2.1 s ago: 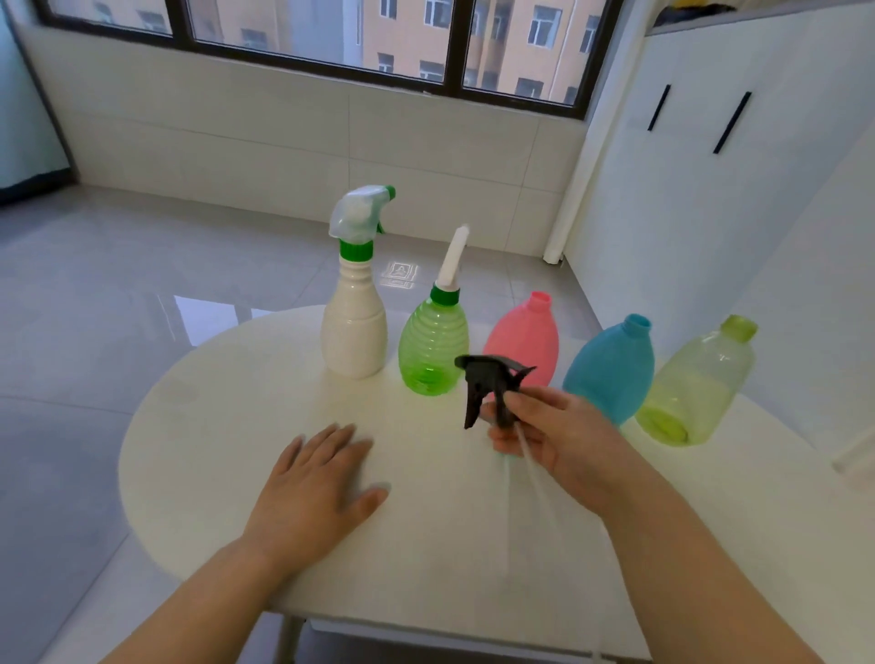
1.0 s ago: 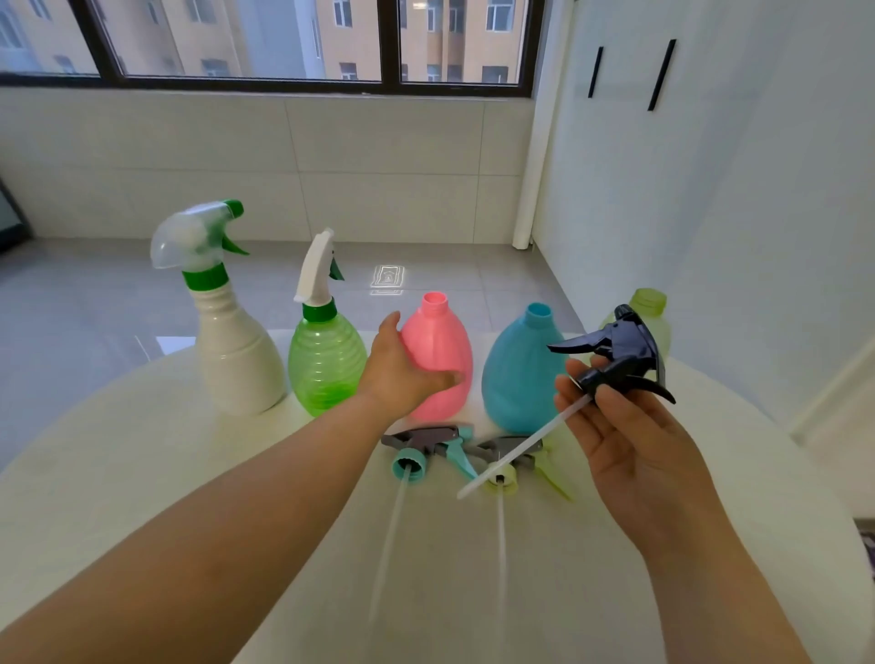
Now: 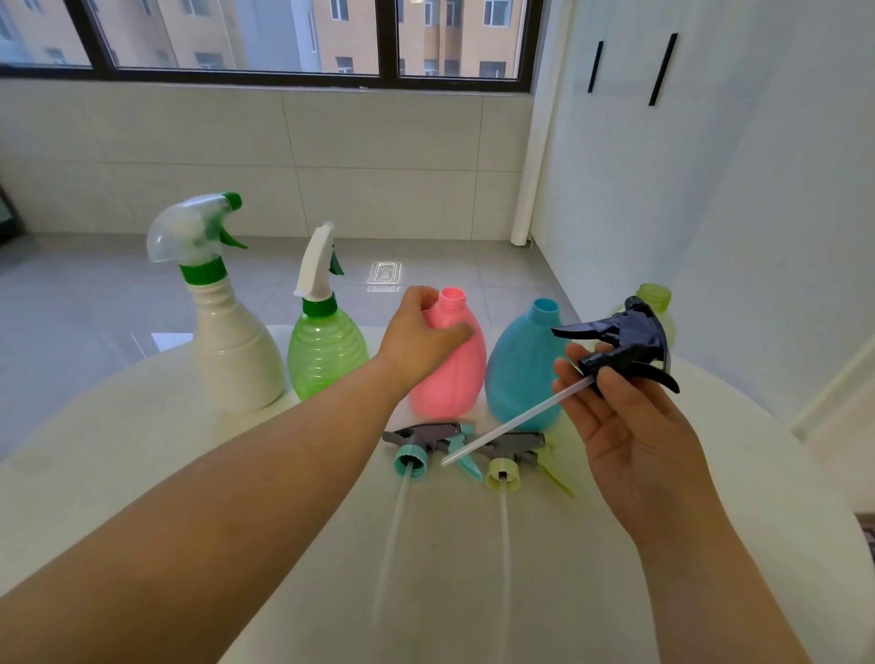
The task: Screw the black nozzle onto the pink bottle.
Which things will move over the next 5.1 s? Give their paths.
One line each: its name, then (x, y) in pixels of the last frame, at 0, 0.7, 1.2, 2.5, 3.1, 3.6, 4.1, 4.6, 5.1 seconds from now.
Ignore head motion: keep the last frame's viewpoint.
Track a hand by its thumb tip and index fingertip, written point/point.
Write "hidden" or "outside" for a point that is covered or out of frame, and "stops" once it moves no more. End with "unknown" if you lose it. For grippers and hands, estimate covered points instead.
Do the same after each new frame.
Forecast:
black spray nozzle: (633, 340) (706, 337) (526, 279) (291, 351) (372, 367) (456, 387) (442, 365) (439, 347) (445, 356)
pink bottle: (450, 359) (449, 332) (280, 470) (304, 488) (355, 464) (361, 471) (340, 462) (331, 447) (329, 460)
left hand: (468, 317)/(444, 293) (477, 342)/(442, 270) (306, 483)/(249, 377) (305, 569)/(277, 420) (369, 539)/(305, 406) (356, 579)/(315, 433) (232, 446)/(322, 427) (314, 552)/(267, 419) (225, 443)/(299, 422)
right hand: (606, 378)/(592, 353) (668, 353)/(667, 322) (488, 303)/(485, 281) (287, 415)/(280, 382) (336, 405)/(368, 381) (414, 397)/(411, 382) (405, 383)/(402, 355) (415, 360)/(394, 346) (407, 368)/(399, 351)

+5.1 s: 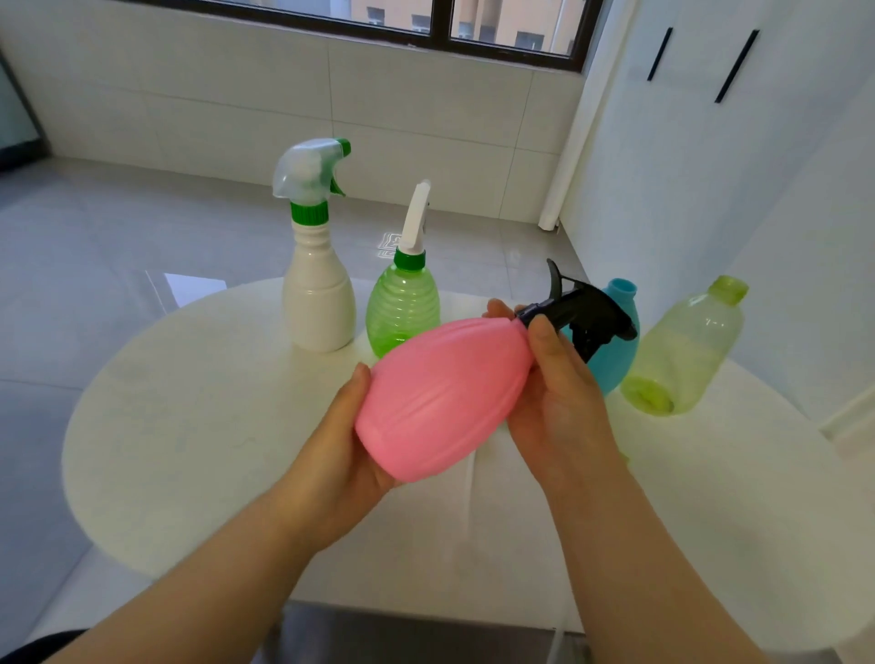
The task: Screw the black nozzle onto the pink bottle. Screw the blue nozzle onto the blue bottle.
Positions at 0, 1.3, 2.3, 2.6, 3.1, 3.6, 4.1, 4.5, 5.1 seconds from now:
black spray nozzle: (582, 314) (592, 336) (651, 243) (552, 217) (522, 230) stops
pink bottle: (443, 397) (453, 410) (524, 329) (497, 318) (489, 327) (497, 321) stops
blue and gray spray nozzle: (492, 400) (492, 400) (492, 400) (492, 400) (492, 400) (492, 400) (474, 391) (507, 393) (814, 365)
left hand: (365, 368)/(423, 360) (429, 478)/(442, 373) (420, 477)/(398, 380) (398, 457)/(384, 394) (399, 455)/(388, 394) (399, 455)/(388, 396) (387, 458)/(377, 399) (386, 452)/(378, 397) (547, 415)/(555, 366)
right hand: (532, 322)/(521, 307) (514, 326)/(518, 337) (564, 249)/(567, 252) (502, 239)/(514, 239) (481, 250)/(496, 251) (506, 296)/(528, 285) (449, 392)/(490, 379) (492, 392)/(513, 403) (793, 406)/(810, 392)

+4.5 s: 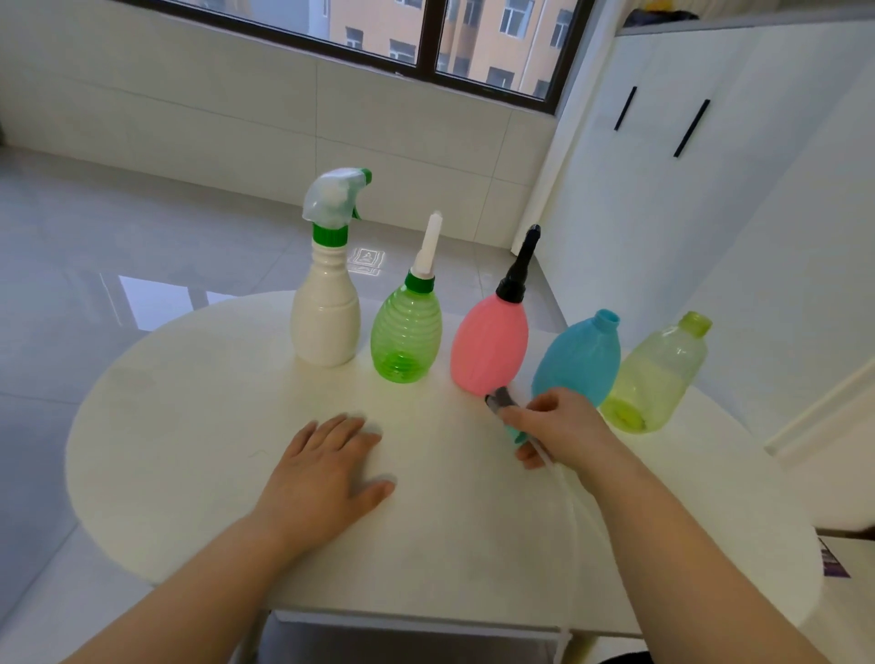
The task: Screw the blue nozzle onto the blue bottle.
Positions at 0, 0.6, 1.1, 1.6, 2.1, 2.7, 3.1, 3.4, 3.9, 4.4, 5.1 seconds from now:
blue bottle: (578, 363) (578, 363) (592, 373) (619, 362) (474, 413) (433, 422) (436, 418) stops
blue and gray spray nozzle: (507, 409) (771, 390) (792, 400) (803, 400) (748, 394) (693, 309) (622, 222) (491, 285) (453, 311) (478, 321) (480, 327)
left hand: (397, 464)/(386, 411) (548, 429)/(555, 386) (622, 325)/(604, 308) (649, 318)/(644, 302) (494, 361)/(506, 339) (458, 463)/(419, 351) (456, 458)/(431, 370) (458, 460)/(432, 368) (461, 454)/(433, 366) (471, 458)/(424, 363) (467, 455)/(442, 369)
right hand: (497, 408)/(515, 418) (751, 424)/(765, 412) (772, 433)/(773, 412) (773, 430)/(777, 411) (732, 419)/(713, 393) (657, 334)/(657, 310) (582, 264)/(597, 238) (463, 331)/(472, 305) (438, 361)/(434, 339) (428, 375)/(437, 335) (438, 365)/(450, 342)

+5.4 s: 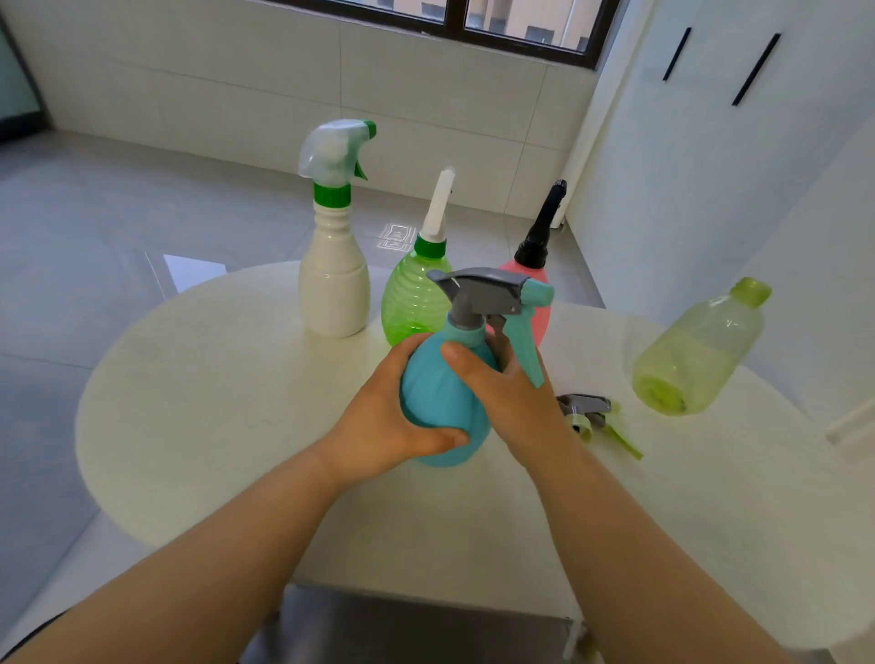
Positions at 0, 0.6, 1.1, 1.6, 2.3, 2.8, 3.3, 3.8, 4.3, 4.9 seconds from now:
blue bottle: (446, 394) (447, 397) (448, 398) (449, 395) (475, 387) (482, 388) (479, 378) (619, 334) (587, 337) (591, 337)
blue and gray spray nozzle: (487, 296) (484, 300) (449, 283) (479, 282) (595, 266) (610, 265) (612, 263) (707, 230) (641, 243) (642, 248)
left hand: (470, 440)/(453, 337) (458, 436)/(448, 337) (459, 438)/(447, 341) (464, 436)/(448, 337) (436, 420)/(469, 361) (461, 493)/(472, 361) (486, 468)/(450, 352) (465, 462)/(455, 393) (461, 442)/(454, 388) (460, 439)/(454, 390)
right hand: (438, 342)/(452, 302) (457, 331)/(454, 296) (445, 340)/(445, 316) (441, 333)/(441, 302) (512, 290)/(523, 293) (522, 288)/(542, 292) (517, 276)/(513, 284) (646, 260)/(651, 249) (596, 269)/(600, 260) (661, 315)/(680, 301)

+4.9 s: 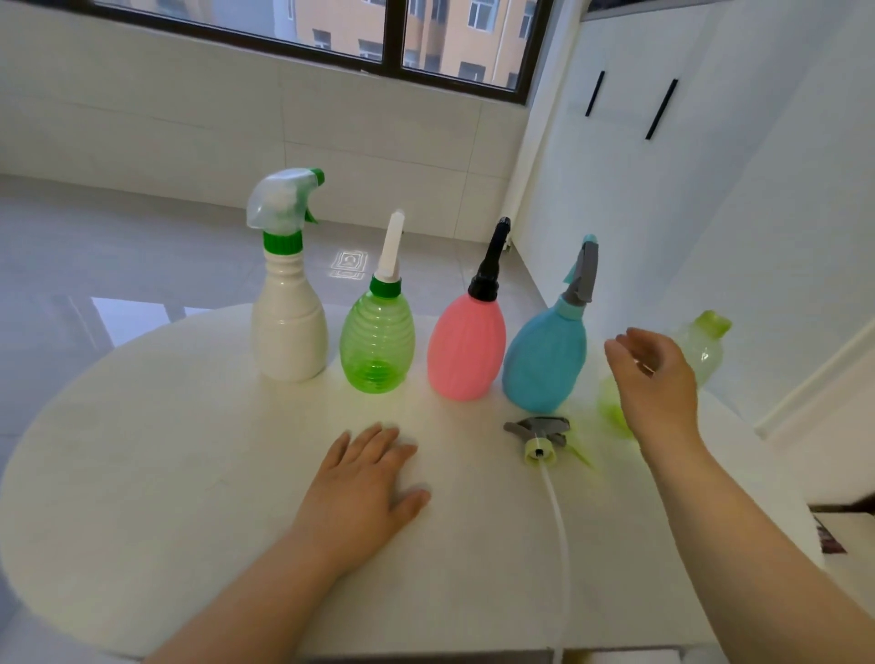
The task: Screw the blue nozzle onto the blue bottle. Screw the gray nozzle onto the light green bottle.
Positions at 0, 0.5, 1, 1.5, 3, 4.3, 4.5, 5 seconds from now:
gray and light green spray nozzle: (543, 434) (544, 438) (563, 436) outside outside (826, 355) (626, 360) (626, 351)
light green translucent bottle: (688, 360) (688, 360) (688, 360) (688, 360) (518, 429) (462, 484) (456, 495) (470, 464)
left hand: (429, 476)/(419, 425) (426, 477)/(417, 426) (427, 473)/(417, 423) (451, 495)/(449, 462) (557, 452)/(580, 351) (523, 514)/(496, 412) (524, 487)/(484, 406) (527, 480)/(485, 401)
right hand: (605, 338)/(620, 323) (509, 423)/(547, 424) (536, 429)/(556, 449) (822, 415)/(845, 419) (849, 381)/(832, 376) (604, 333)/(591, 308) (534, 384)/(510, 354) (513, 373)/(525, 347)

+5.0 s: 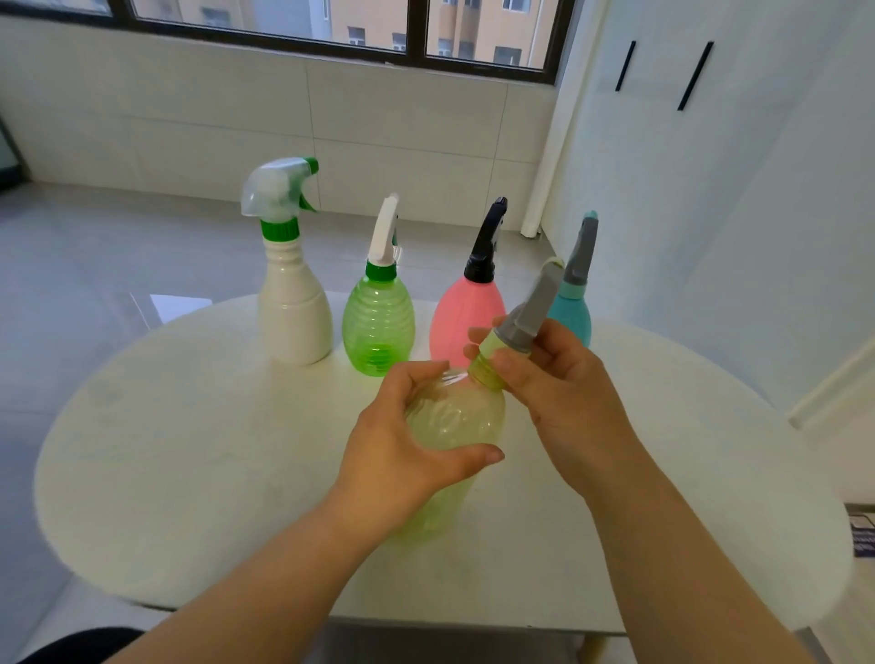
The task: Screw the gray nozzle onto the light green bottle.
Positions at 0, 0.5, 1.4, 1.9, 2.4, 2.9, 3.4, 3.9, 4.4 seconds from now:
gray and light green spray nozzle: (529, 309) (512, 304) (533, 304) (519, 286) (524, 286) (520, 295) (504, 295) stops
light green translucent bottle: (444, 441) (452, 430) (469, 445) (469, 431) (476, 427) (468, 422) (474, 431) stops
left hand: (503, 458)/(458, 378) (502, 455)/(441, 339) (476, 499)/(470, 393) (499, 493)/(461, 388) (493, 497)/(467, 383) (496, 487)/(442, 381) (503, 472)/(459, 376) (513, 463)/(456, 354) (496, 456)/(488, 364)
right hand: (483, 350)/(493, 322) (455, 344)/(479, 325) (472, 353)/(489, 325) (472, 341)/(499, 323) (502, 326)/(510, 306) (475, 354)/(481, 319) (460, 360)/(471, 327) (457, 358)/(487, 330) (475, 362)/(467, 322)

